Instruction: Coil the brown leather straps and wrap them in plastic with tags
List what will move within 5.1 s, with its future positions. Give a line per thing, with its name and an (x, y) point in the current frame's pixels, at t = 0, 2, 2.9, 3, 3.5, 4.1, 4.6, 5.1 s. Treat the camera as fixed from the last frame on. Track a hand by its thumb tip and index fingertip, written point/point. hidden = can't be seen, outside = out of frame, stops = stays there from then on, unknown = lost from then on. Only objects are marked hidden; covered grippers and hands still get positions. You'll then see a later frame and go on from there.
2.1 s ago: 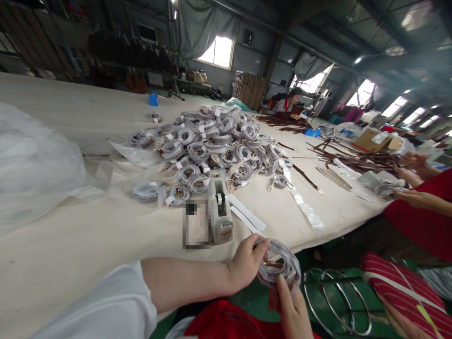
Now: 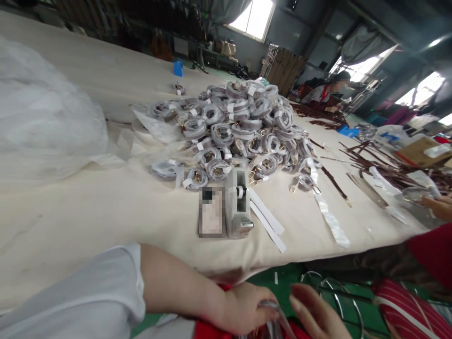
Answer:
coiled strap in plastic wrap: (270, 322) outside outside outside outside (263, 328) (266, 337) (267, 335)
white paper strip: (268, 229) (289, 321) (287, 320) (290, 317) (293, 326) (276, 297) (275, 306) (278, 309)
left hand: (279, 319)/(279, 312) (277, 300)/(276, 311) (281, 327)/outside (281, 330)/outside outside (272, 304)/(273, 302) (272, 324)/(266, 294) (281, 326)/(263, 328)

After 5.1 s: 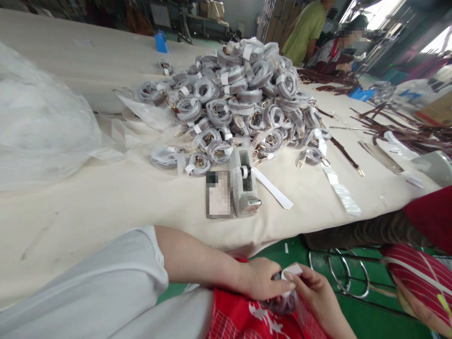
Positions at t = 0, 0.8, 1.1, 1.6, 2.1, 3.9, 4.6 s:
coiled strap in plastic wrap: (281, 296) (277, 298) (277, 297) (268, 289) (271, 290) (273, 272) (275, 264)
white paper strip: (290, 275) (285, 276) (287, 278) (274, 269) (275, 274) (275, 269) (279, 254)
piece of clear tape: hidden hidden hidden hidden hidden (254, 214) (285, 263)
left hand: (294, 288)/(276, 290) (288, 300)/(281, 297) (293, 311)/(282, 299) (280, 280)/(290, 273) (283, 270)/(288, 267) (280, 276)/(273, 273) (283, 253)/(285, 245)
right hand: (284, 278)/(286, 284) (282, 284)/(284, 286) (283, 281)/(286, 285) (282, 279)/(270, 273) (290, 286)/(281, 278) (252, 217)/(254, 225) (289, 269)/(285, 278)

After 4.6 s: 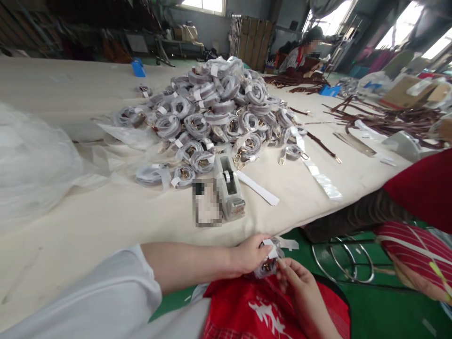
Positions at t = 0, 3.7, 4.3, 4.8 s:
long clear plastic sleeve: (322, 179) (320, 174) (280, 223) (281, 209)
left hand: (273, 248)/(276, 241) (276, 274)/(274, 274) (276, 284)/(294, 276) (279, 304)/(282, 295)
right hand: (280, 262)/(278, 272) (335, 189)/(330, 189) (293, 271)/(290, 282) (276, 265)/(267, 262)

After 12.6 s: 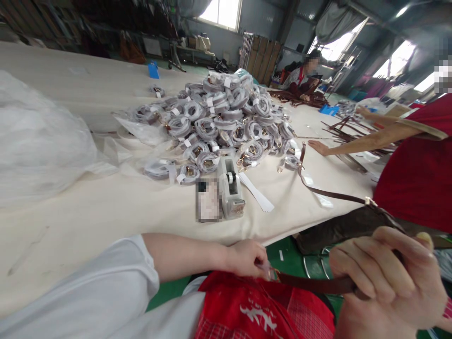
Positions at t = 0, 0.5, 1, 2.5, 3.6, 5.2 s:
long clear plastic sleeve: (266, 271) (263, 280) (256, 280) (273, 250) (277, 262) hidden
brown leather strap with buckle: (369, 202) (352, 203) (357, 212) (323, 227) (310, 234) (306, 224)
left hand: (269, 284)/(264, 275) (272, 290)/(278, 288) (276, 285)/(276, 284) (276, 272)/(268, 267) (277, 282)/(269, 280) (277, 262)/(264, 267)
right hand: (409, 231)/(416, 253) (398, 224)/(371, 237) (332, 225)/(314, 219) (317, 237)/(309, 231) (293, 255)/(294, 250) unknown

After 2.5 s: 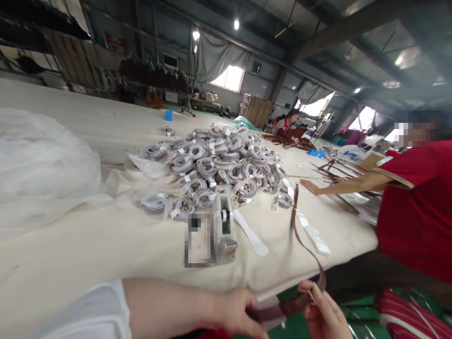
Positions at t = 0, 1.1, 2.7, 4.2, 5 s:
long clear plastic sleeve: (268, 312) (272, 330) hidden (261, 324) (301, 306)
brown leather strap with buckle: (319, 281) (307, 289) (303, 275) (292, 303) (354, 294)
left hand: outside/(263, 338) outside (273, 330)/(259, 338) (271, 305)/(258, 338) (312, 292)/(288, 316)
right hand: (315, 293)/(306, 285) (290, 319)/(291, 311) unknown

